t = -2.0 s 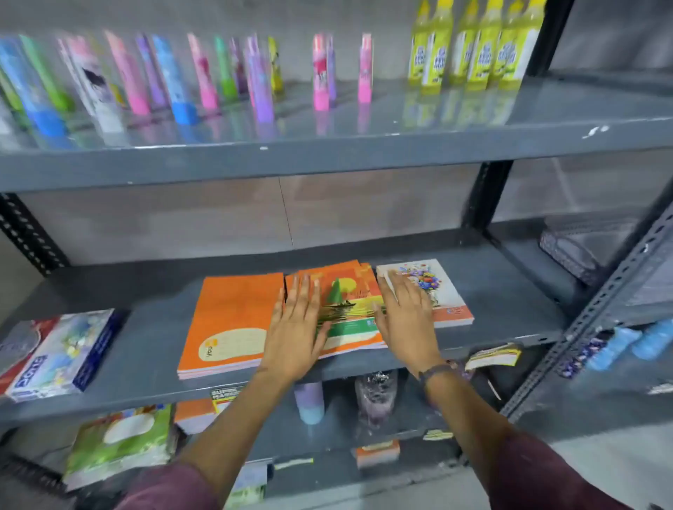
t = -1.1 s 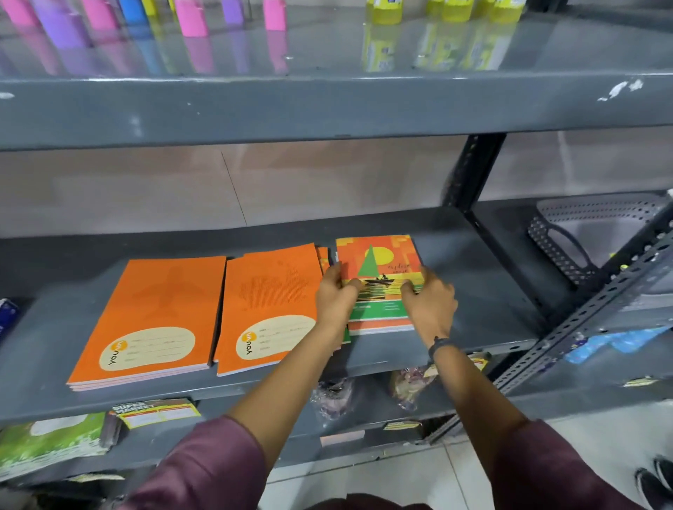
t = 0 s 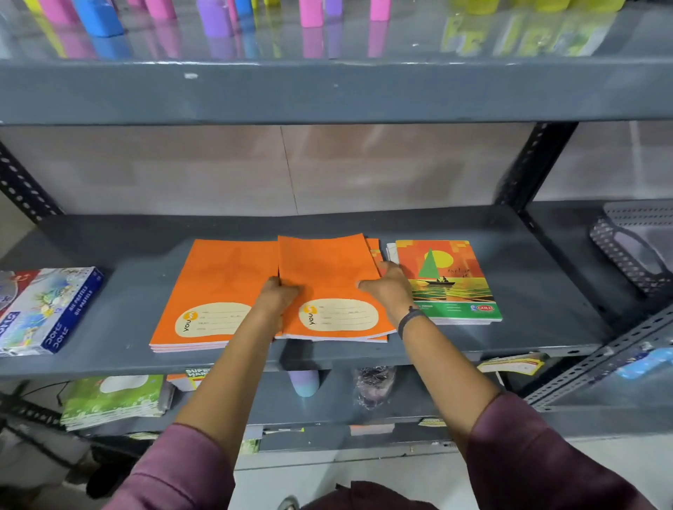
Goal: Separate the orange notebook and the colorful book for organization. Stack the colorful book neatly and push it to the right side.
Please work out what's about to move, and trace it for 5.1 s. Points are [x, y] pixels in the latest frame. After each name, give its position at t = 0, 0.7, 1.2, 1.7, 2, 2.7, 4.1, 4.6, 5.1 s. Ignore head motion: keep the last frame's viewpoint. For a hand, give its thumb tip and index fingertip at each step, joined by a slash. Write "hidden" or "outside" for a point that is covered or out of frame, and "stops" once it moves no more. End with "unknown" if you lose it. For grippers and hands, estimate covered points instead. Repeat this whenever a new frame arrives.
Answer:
orange notebook: [330, 286] [209, 290] [211, 293] [211, 293] [211, 293] [211, 293] hidden hidden hidden
colorful sailboat book: hidden [349, 292] [343, 293] [340, 283] [426, 257] [467, 286] stops
orange notebook: hidden [318, 251] [318, 251] [318, 251] [318, 251] [339, 287] [221, 294] stops
colorful sailboat book: hidden hidden hidden hidden hidden hidden [339, 294] [340, 298] [397, 249]
left hand: [303, 288]/[295, 281] [163, 288]/[155, 286] [320, 294]/[320, 275] [311, 272]/[311, 266] [394, 255]/[388, 244] [310, 284]/[303, 286] [317, 275]/[312, 267] [311, 288]/[315, 286] [374, 224]/[379, 223]
right hand: [356, 285]/[368, 273] [271, 286]/[283, 285] [349, 283]/[363, 266] [350, 267]/[365, 250] [437, 243]/[450, 230] [360, 289]/[366, 275] [352, 282]/[364, 268] [340, 280]/[357, 264] [421, 229]/[433, 223]

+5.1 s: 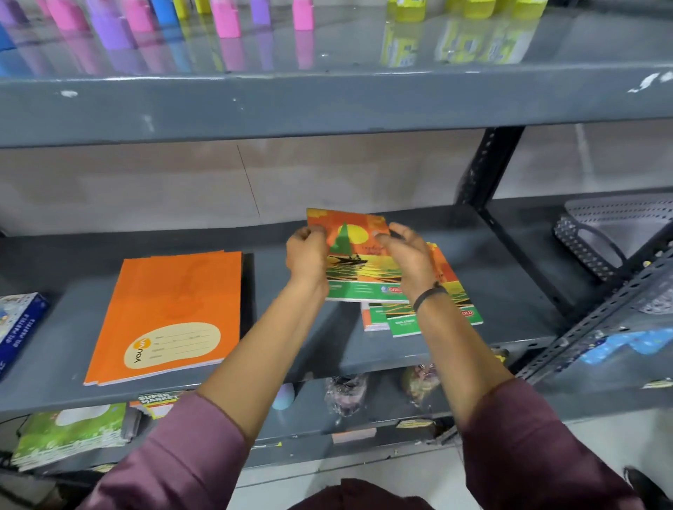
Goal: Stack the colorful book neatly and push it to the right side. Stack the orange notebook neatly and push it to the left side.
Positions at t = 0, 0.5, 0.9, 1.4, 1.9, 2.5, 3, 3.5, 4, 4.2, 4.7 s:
colorful sailboat book: [355, 256] [407, 280] [398, 279] [398, 275] [399, 277] [397, 278] stops
left hand: [328, 232]/[331, 231] [364, 271]/[361, 274] [381, 272]/[372, 279] [387, 333]/[368, 292] [386, 332]/[364, 298] [359, 315]/[338, 281] [81, 330]/[68, 329] [136, 290]/[139, 287] [138, 380]/[133, 316] [140, 376]/[133, 319] [138, 375]/[127, 324]
right hand: [377, 234]/[391, 226] [450, 258]/[447, 270] [417, 262]/[415, 273] [431, 334]/[428, 295] [431, 331]/[444, 298] [401, 301]/[420, 252] [244, 304]/[256, 303] [204, 286]/[231, 285] [197, 370]/[220, 330] [199, 364]/[227, 329] [198, 368]/[225, 345]

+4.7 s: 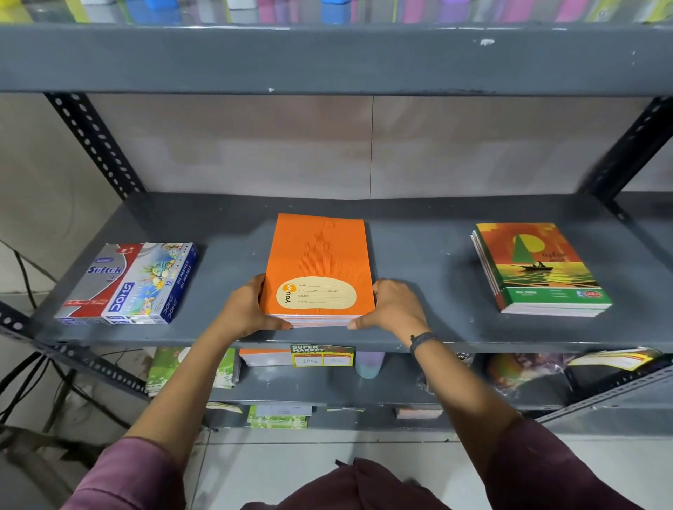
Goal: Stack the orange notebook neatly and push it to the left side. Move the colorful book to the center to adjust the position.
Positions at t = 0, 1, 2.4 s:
orange notebook: [319, 266] [336, 268] [382, 266]
left hand: [289, 326]/[272, 279] [296, 287]/[294, 274] [529, 297]/[507, 284]
right hand: [346, 327]/[365, 309] [366, 329]/[376, 296] [582, 259]/[561, 289]

